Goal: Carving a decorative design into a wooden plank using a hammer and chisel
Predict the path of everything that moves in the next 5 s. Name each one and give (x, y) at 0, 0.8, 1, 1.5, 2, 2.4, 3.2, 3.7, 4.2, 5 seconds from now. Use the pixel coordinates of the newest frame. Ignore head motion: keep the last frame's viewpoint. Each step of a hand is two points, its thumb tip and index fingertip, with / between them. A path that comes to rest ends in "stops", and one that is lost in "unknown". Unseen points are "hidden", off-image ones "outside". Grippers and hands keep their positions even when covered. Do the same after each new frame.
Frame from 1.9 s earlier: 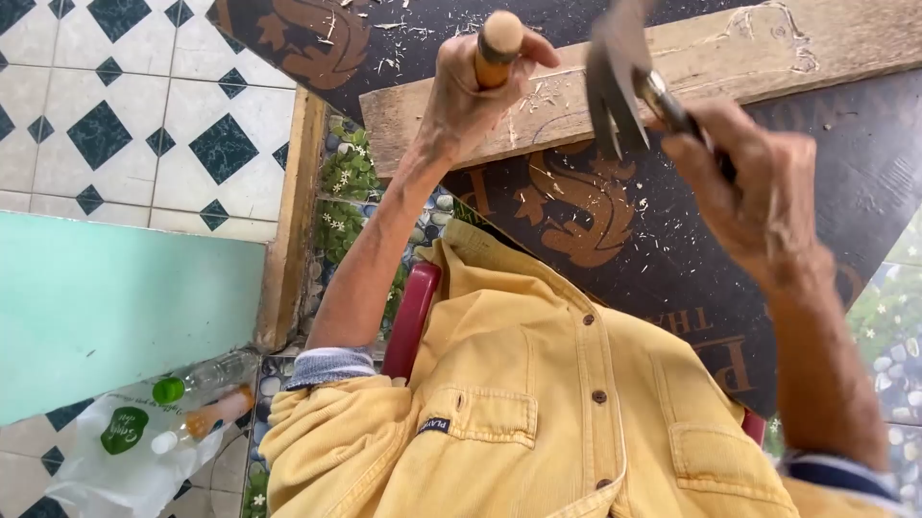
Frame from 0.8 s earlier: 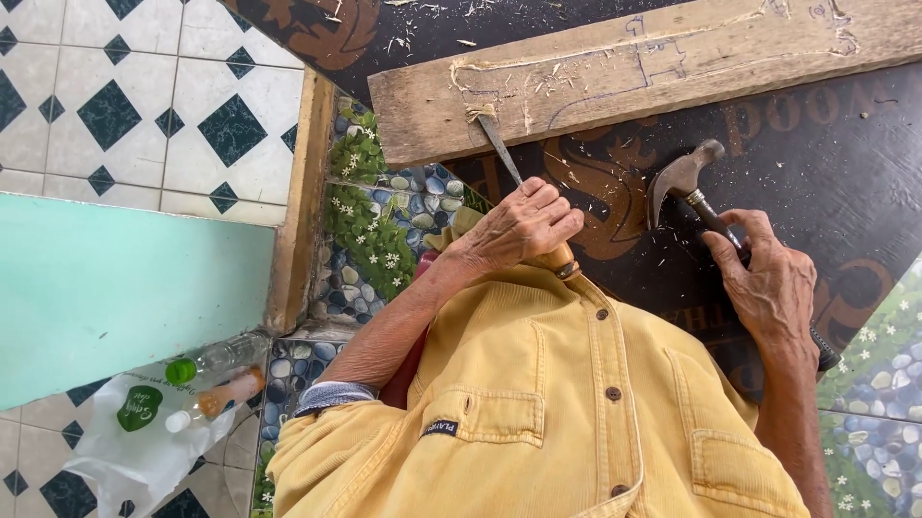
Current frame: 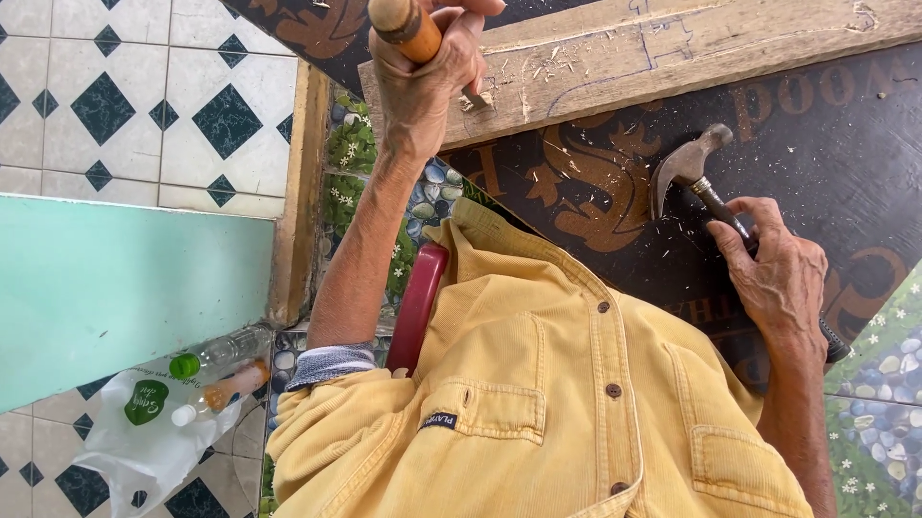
claw hammer with black grip: (736, 229) (738, 229) (718, 211) (653, 41) (651, 21) (646, 17) (734, 206) (730, 231) stops
chisel with wooden handle: (435, 53) (465, 46) (482, 49) (504, 48) (497, 32) (496, 30) (538, 140) (472, 122) (424, 47) (462, 42)
left hand: (471, 26)/(480, 19) (504, 21)/(514, 6) (532, 23)/(547, 20) (562, 32)/(567, 32) (553, 13)/(562, 21) (559, 15)/(558, 39) (582, 121)/(593, 117) (510, 86)/(546, 85) (461, 29)/(460, 53) (494, 19)/(480, 60)
right hand: (714, 225)/(737, 210) (716, 225)/(734, 212) (706, 223)/(717, 211) (664, 77)/(652, 34) (663, 54)/(659, 37) (645, 47)/(641, 26) (730, 211)/(726, 200) (714, 233)/(730, 222) stops

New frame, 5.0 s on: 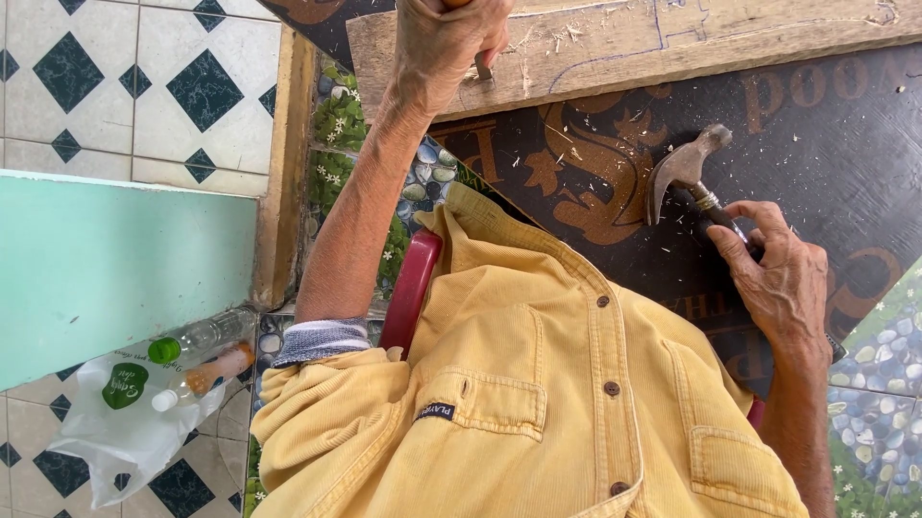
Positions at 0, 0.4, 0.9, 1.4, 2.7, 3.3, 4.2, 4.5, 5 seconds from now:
claw hammer with black grip: (730, 232) (729, 232) (729, 228) (729, 227) (730, 225) outside outside outside (713, 151)
chisel with wooden handle: (465, 17) (465, 18) (467, 38) (464, 46) (473, 30) outside outside outside (499, 22)
left hand: outside/(484, 37) outside/(477, 40) outside/(476, 43) outside/(453, 45) outside/(499, 8) outside outside outside/(554, 5) (553, 11)/(566, 14)
right hand: (717, 230)/(730, 218) (716, 231)/(729, 219) (717, 230)/(730, 216) (718, 229)/(730, 217) (716, 227)/(727, 219) outside outside outside (706, 158)/(720, 170)

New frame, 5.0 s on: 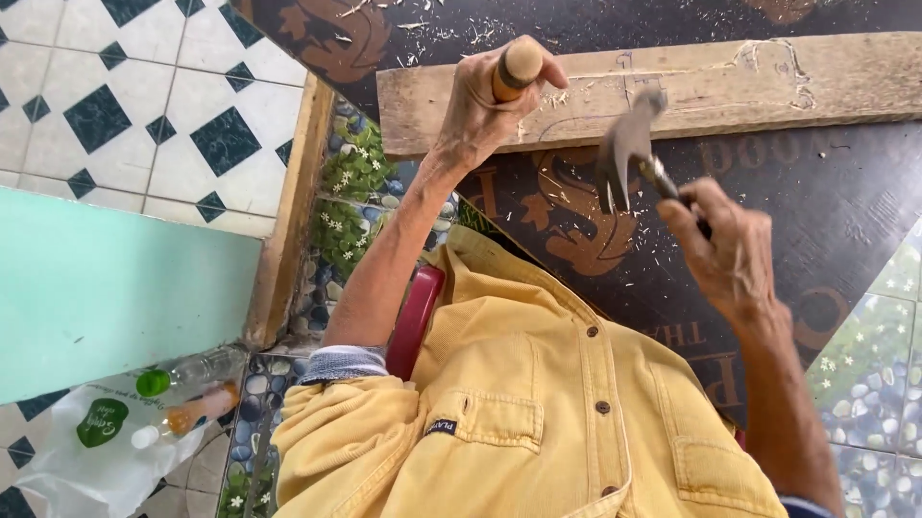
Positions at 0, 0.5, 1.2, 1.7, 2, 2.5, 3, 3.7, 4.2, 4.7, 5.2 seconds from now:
claw hammer with black grip: (677, 199) (690, 257) stops
chisel with wooden handle: (504, 91) (428, 156) (417, 103) (413, 106) (425, 80) (400, 72) (388, 78) (393, 77) (386, 75) (451, 107) (443, 117)
left hand: (547, 85)/(557, 87) (461, 143)/(469, 143) (449, 85)/(450, 69) (433, 72)/(433, 91) (449, 63)/(440, 90) (410, 39)/(408, 63) (376, 53)/(369, 60) (393, 74)/(364, 49) (420, 77)/(393, 47) (472, 108)/(469, 84) (478, 115)/(476, 97)
right hand: (672, 204)/(684, 215) (672, 250)/(688, 257) stops

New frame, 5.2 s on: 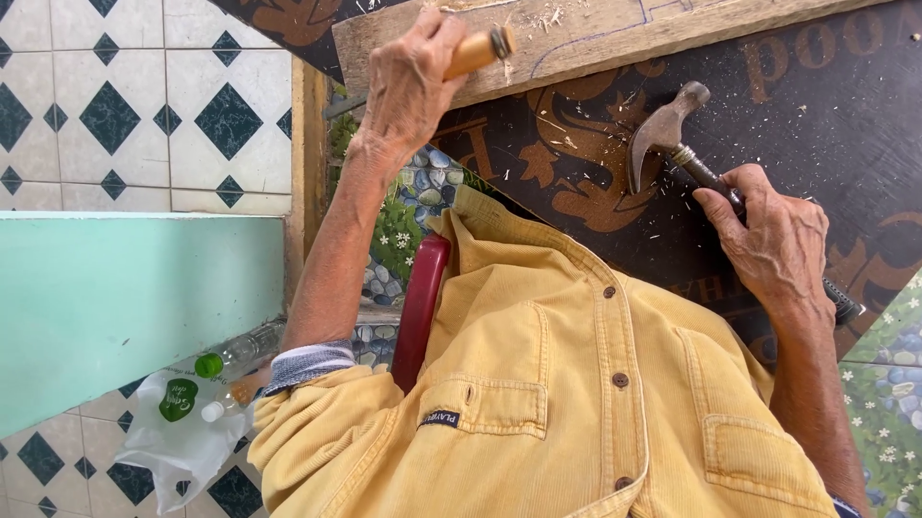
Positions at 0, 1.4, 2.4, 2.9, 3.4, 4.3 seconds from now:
chisel with wooden handle: (421, 72) (549, 152) (549, 163) stops
left hand: (461, 61)/(452, 41) (387, 34)/(378, 19) (391, 58)/(389, 52) stops
right hand: (703, 194)/(727, 195) (575, 187)/(557, 137) (564, 192)/(553, 148) (572, 198)/(558, 151) (564, 199)/(555, 154) (562, 200)/(553, 152)

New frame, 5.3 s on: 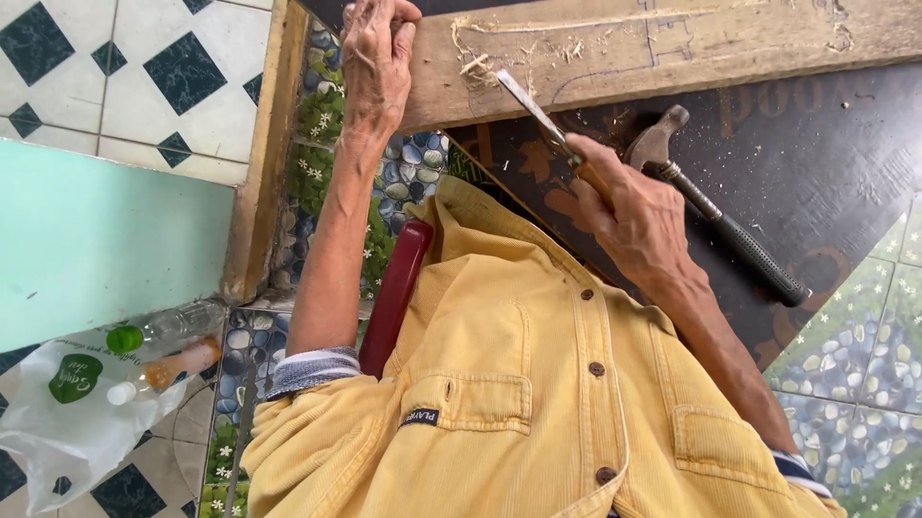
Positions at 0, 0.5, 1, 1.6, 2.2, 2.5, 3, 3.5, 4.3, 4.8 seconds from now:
chisel with wooden handle: (568, 150) (575, 133) (587, 89) (560, 148) (588, 110) (586, 112) (578, 102) (556, 135) (567, 110) (545, 148)
right hand: (584, 179)/(575, 134) (597, 160)/(582, 122) (606, 99)/(582, 82) (573, 177)/(564, 139) (615, 131)/(583, 99) (611, 137)/(584, 100) (597, 114)/(573, 90) (572, 156)/(563, 128) (587, 117)/(566, 103) (551, 184)/(548, 142)

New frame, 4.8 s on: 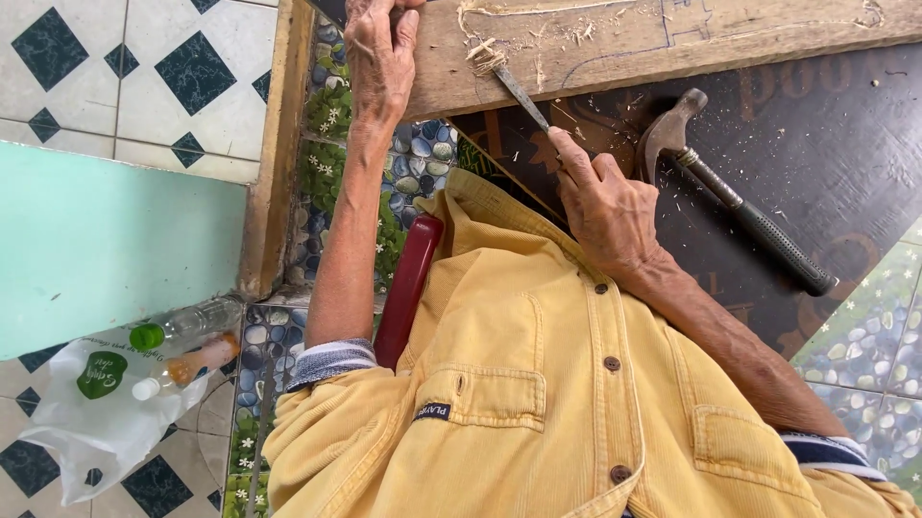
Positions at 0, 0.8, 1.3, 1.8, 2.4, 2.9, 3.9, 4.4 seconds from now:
chisel with wooden handle: (555, 138) (572, 101) (545, 141) (554, 146) (556, 132) (562, 146) (549, 141) (554, 137)
left hand: (414, 10)/(413, 2) (408, 14)/(412, 7) (406, 11)/(410, 4) (406, 10)/(412, 3) (404, 15)/(411, 7) (397, 22)/(409, 10) (395, 13)/(402, 8) (396, 14)/(406, 7)
right hand: (561, 176)/(558, 132) (588, 124)/(572, 100) (551, 172)/(548, 130) (556, 170)/(550, 133) (563, 173)/(556, 118) (561, 159)/(564, 161) (544, 162)/(565, 150) (544, 146)/(547, 169)

